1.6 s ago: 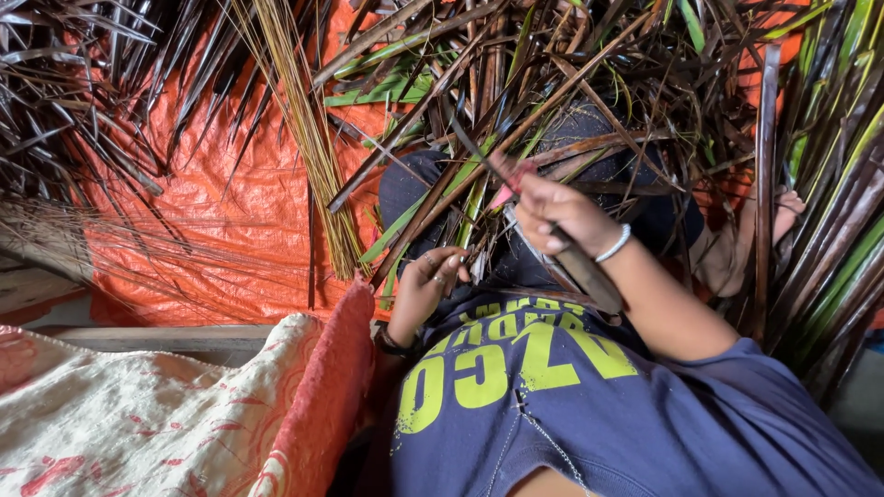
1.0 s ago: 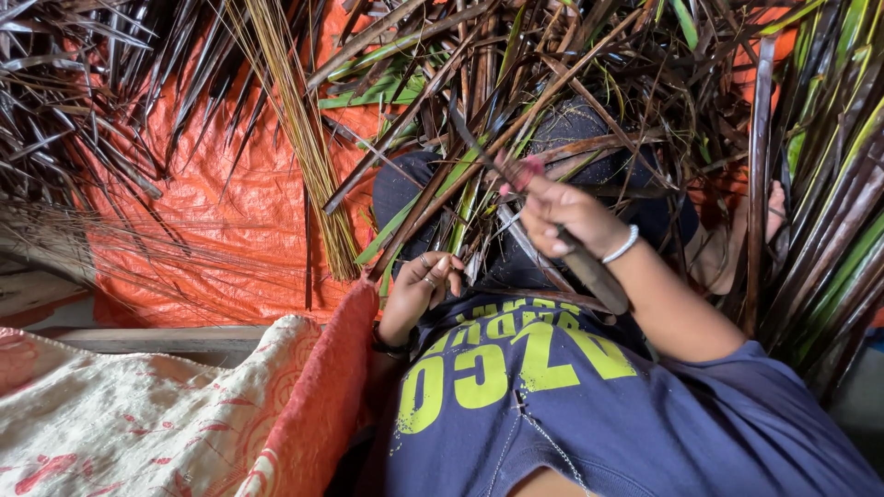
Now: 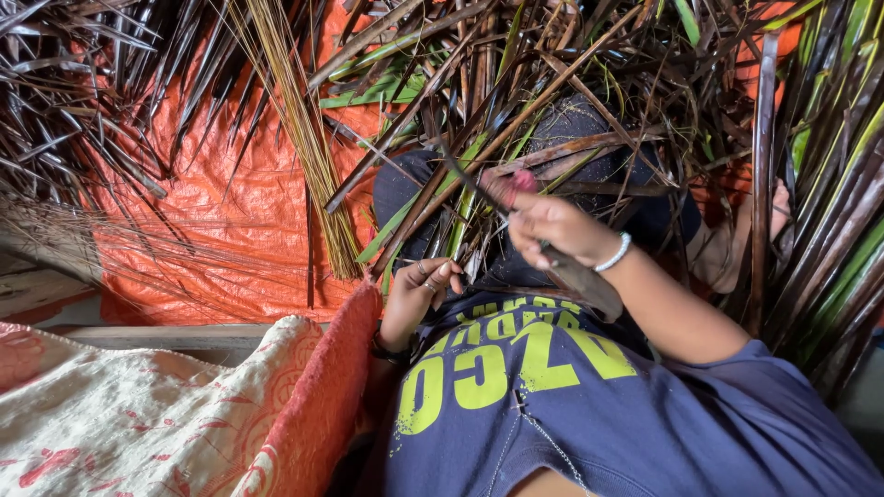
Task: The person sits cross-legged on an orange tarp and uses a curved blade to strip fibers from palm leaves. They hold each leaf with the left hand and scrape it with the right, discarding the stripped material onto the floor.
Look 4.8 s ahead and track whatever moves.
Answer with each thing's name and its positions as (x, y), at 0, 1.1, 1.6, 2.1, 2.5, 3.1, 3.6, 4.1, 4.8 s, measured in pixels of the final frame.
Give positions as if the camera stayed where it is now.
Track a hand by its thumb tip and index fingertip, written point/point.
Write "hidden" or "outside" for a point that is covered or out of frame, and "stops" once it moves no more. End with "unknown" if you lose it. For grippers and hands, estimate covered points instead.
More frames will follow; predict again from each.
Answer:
curved knife with wooden handle: (517, 225) (498, 242) (519, 210) (498, 238) (498, 238) (515, 213) (517, 201) (520, 203) (528, 197)
left hand: (449, 265)/(461, 270) (442, 268)/(456, 278) (440, 269)/(458, 267) (462, 244)/(473, 243) (461, 243)/(473, 242) (456, 247)/(470, 256) (449, 259)/(460, 272) (449, 261)/(459, 274) (449, 274)/(462, 286)
right hand: (511, 218)/(483, 200) (498, 235)/(466, 225) (517, 201)/(484, 186) (498, 240)/(471, 230) (497, 241)/(469, 224) (513, 212)/(484, 194) (518, 198)/(488, 181) (522, 199)/(490, 184) (530, 195)/(497, 173)

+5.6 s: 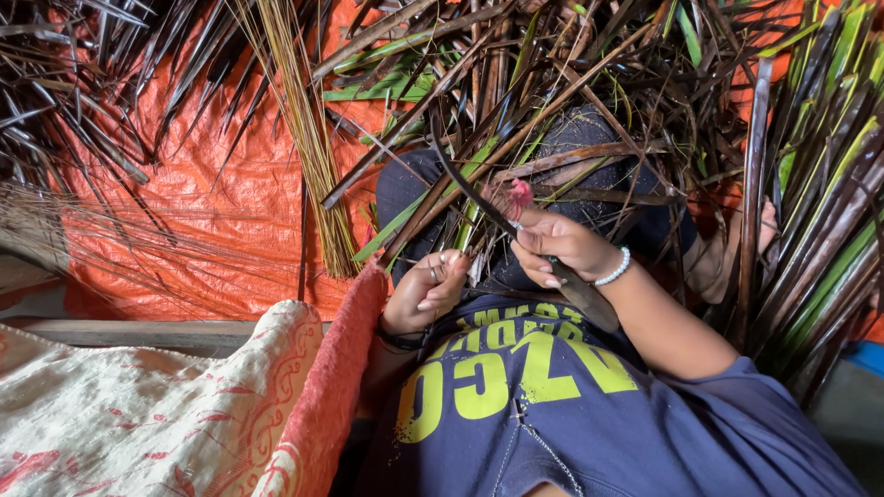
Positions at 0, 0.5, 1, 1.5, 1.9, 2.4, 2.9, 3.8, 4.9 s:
curved knife with wooden handle: (515, 233) (512, 234) (501, 244) (553, 180) (502, 243) (565, 170) (714, 104) (569, 130) (525, 199)
thin palm leaf midrib: (497, 229) (494, 237) (486, 244) (502, 211) (482, 237) (507, 211) (479, 184) (460, 186) (502, 190)
left hand: (460, 264)/(460, 274) (455, 277)/(447, 277) (460, 274)/(454, 276) (444, 290)/(441, 295) (451, 280)/(448, 289) (438, 286)/(439, 295) (283, 248)/(297, 254) (338, 274)/(351, 265) (471, 221)/(488, 234)
right hand: (518, 237)/(485, 218) (517, 234)/(485, 213) (506, 246)/(475, 232) (556, 174)/(525, 149) (520, 242)/(480, 215) (573, 165)/(568, 180) (719, 92)/(713, 119) (576, 116)/(563, 152) (533, 189)/(512, 188)

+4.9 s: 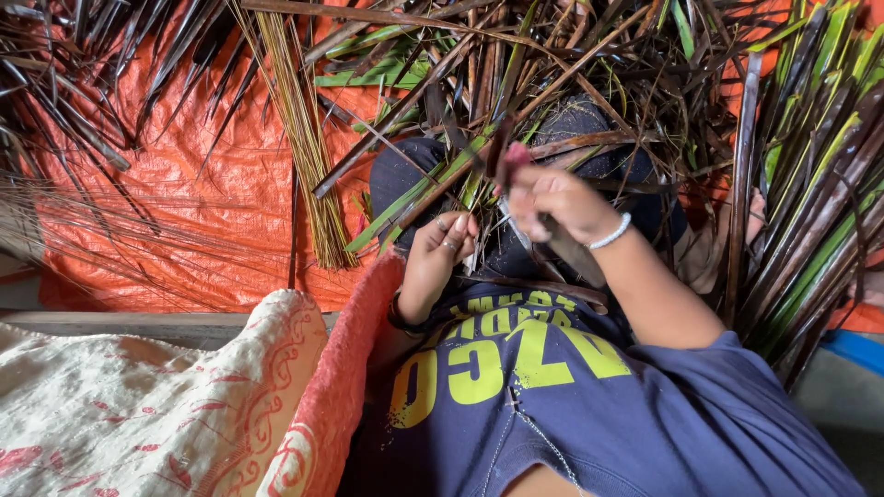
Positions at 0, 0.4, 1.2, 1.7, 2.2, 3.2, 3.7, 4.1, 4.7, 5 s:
curved knife with wooden handle: (518, 196) (521, 158) (522, 179) (570, 157) (518, 177) (529, 156) (491, 234) (494, 240) (557, 164) (490, 238)
thin palm leaf midrib: (495, 186) (493, 185) (490, 196) (515, 178) (502, 192) (507, 181) (486, 215) (483, 219) (506, 202) (480, 225)
left hand: (463, 217)/(480, 231) (455, 228)/(468, 241) (460, 218)/(475, 224) (460, 210)/(467, 204) (470, 222)/(477, 218) (473, 222)/(487, 239) (464, 227)/(478, 242) (467, 231)/(477, 242) (456, 252)/(464, 262) (456, 250)/(463, 258)
right hand: (526, 185)/(504, 184) (525, 155)/(518, 113) (521, 178)/(507, 141) (557, 171)/(547, 157) (518, 182)/(498, 172) (546, 154)/(526, 153) (501, 231)/(469, 212) (504, 233)/(476, 224) (549, 181)/(544, 159) (496, 235)/(470, 226)

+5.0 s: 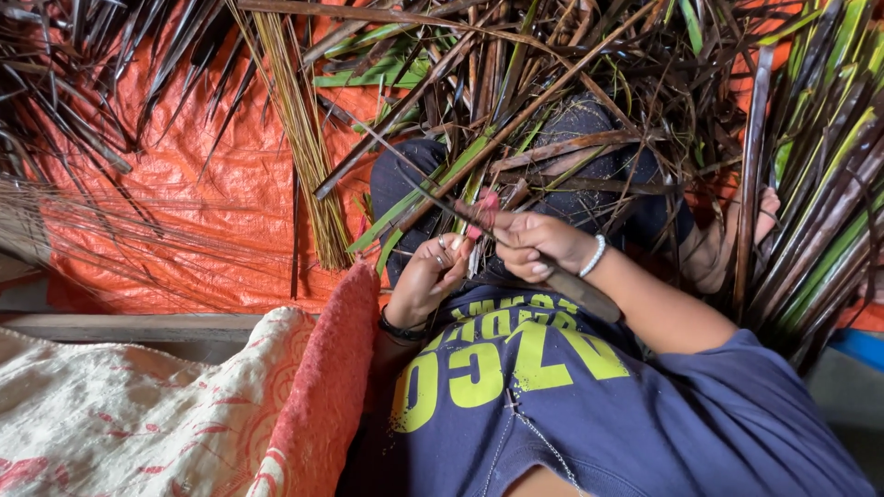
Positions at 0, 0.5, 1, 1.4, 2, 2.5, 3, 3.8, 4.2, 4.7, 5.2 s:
curved knife with wooden handle: (497, 235) (503, 234) (519, 220) (527, 213) (517, 223) (512, 241) (494, 245) (612, 136) (781, 110) (743, 164) (753, 191)
thin palm leaf midrib: (486, 221) (486, 220) (488, 204) (501, 190) (505, 221) (490, 210) (497, 200) (488, 178) (287, 155) (286, 129) hidden
long brown palm leaf: (750, 173) (750, 173) (750, 173) (750, 173) (750, 173) (750, 173) (750, 173) (750, 173) (747, 157) (745, 147) (743, 155)
left hand: (462, 246)/(469, 254) (464, 234)/(476, 240) (464, 234)/(469, 215) (464, 214)/(481, 188) (480, 221)/(492, 218) (468, 224)/(477, 225) (457, 229)/(469, 236) (411, 244)/(420, 238) (314, 249)/(310, 239) (312, 232)/(311, 214) (305, 213)/(281, 211)
right hand: (503, 232)/(476, 223) (509, 231)/(505, 230) (521, 206)/(497, 192) (527, 205)/(534, 212) (533, 220)/(499, 184) (514, 227)/(481, 206) (503, 236)/(478, 222) (616, 138)/(626, 136) (774, 101)/(793, 59) (721, 162)/(792, 142) (731, 201)/(769, 184)

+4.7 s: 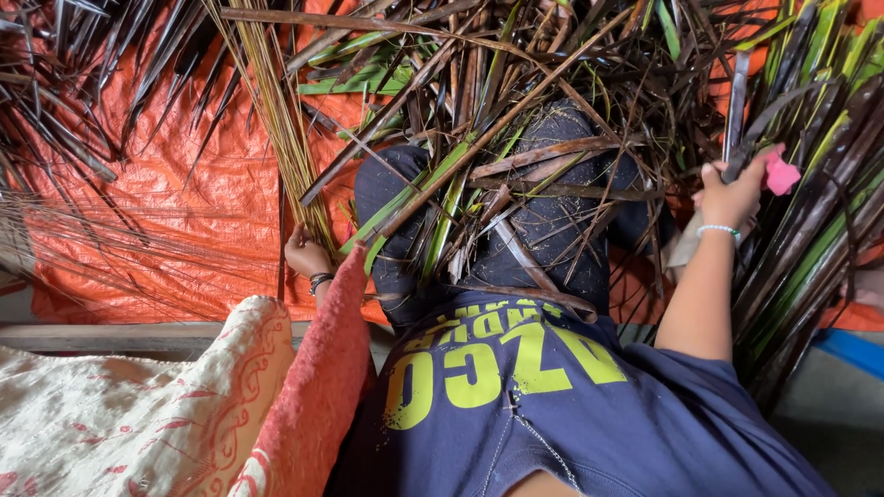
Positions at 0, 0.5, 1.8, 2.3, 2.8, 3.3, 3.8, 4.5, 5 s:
curved knife with wooden handle: (732, 168) (742, 194) (452, 248) (454, 267) (453, 259) (454, 262) (525, 147) (541, 130) (736, 100)
long brown palm leaf: (733, 152) (732, 159) (484, 81) (627, 126) (562, 100) (470, 106) (578, 79) (561, 95) (492, 119)
left hand: (306, 240)/(305, 223) (299, 222)/(275, 220) (424, 222)/(440, 212) (439, 258)/(436, 270) (427, 248)/(431, 270) (437, 281)/(421, 285) (416, 253)/(422, 258) (385, 234)/(393, 221) (260, 244)/(267, 230)
right hand: (710, 166)/(779, 146) (721, 205)/(757, 188) (452, 240)/(440, 229) (472, 265)/(441, 261) (466, 257)/(435, 257) (471, 259)/(451, 263) (529, 159)/(509, 149) (549, 130)/(546, 151) (737, 94)/(759, 87)

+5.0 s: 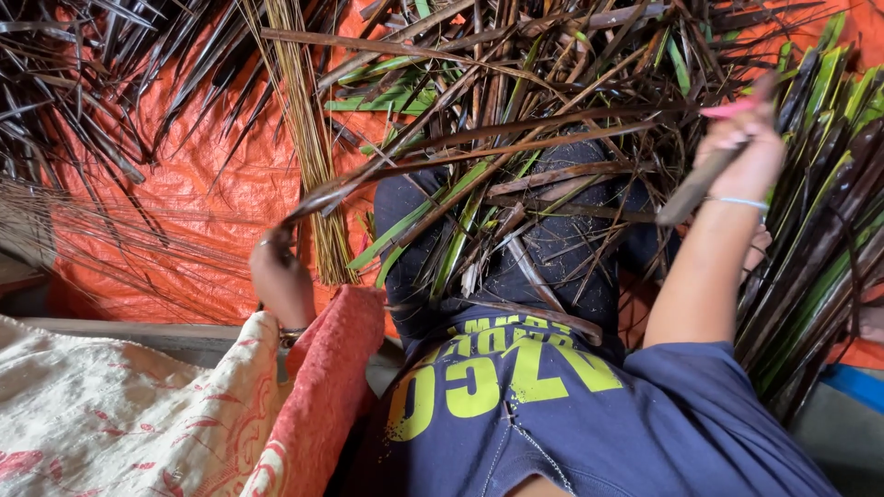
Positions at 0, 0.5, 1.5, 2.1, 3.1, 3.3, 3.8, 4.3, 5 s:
curved knife with wooden handle: (743, 127) (580, 147) (626, 127) (509, 204) (477, 237) (479, 235) (478, 256) (475, 263) (480, 250)
long brown palm leaf: (511, 135) (483, 129) (507, 120) (528, 122) (551, 122) (540, 124) (526, 128) (503, 129) (504, 129)
left hand: (281, 245)/(289, 232) (445, 203)/(445, 172) (442, 220)/(449, 209) (481, 231)/(474, 209) (454, 223)/(457, 219) (457, 225)/(460, 227) (455, 242)/(463, 252) (450, 247)/(455, 255) (454, 239)/(464, 255)
right hand: (745, 122)/(765, 116) (573, 146)/(574, 111) (660, 107)/(662, 62) (509, 207)/(487, 187) (479, 233)/(459, 206) (485, 235)/(464, 213) (486, 257)/(463, 242) (483, 265)/(453, 245) (484, 248)/(463, 246)

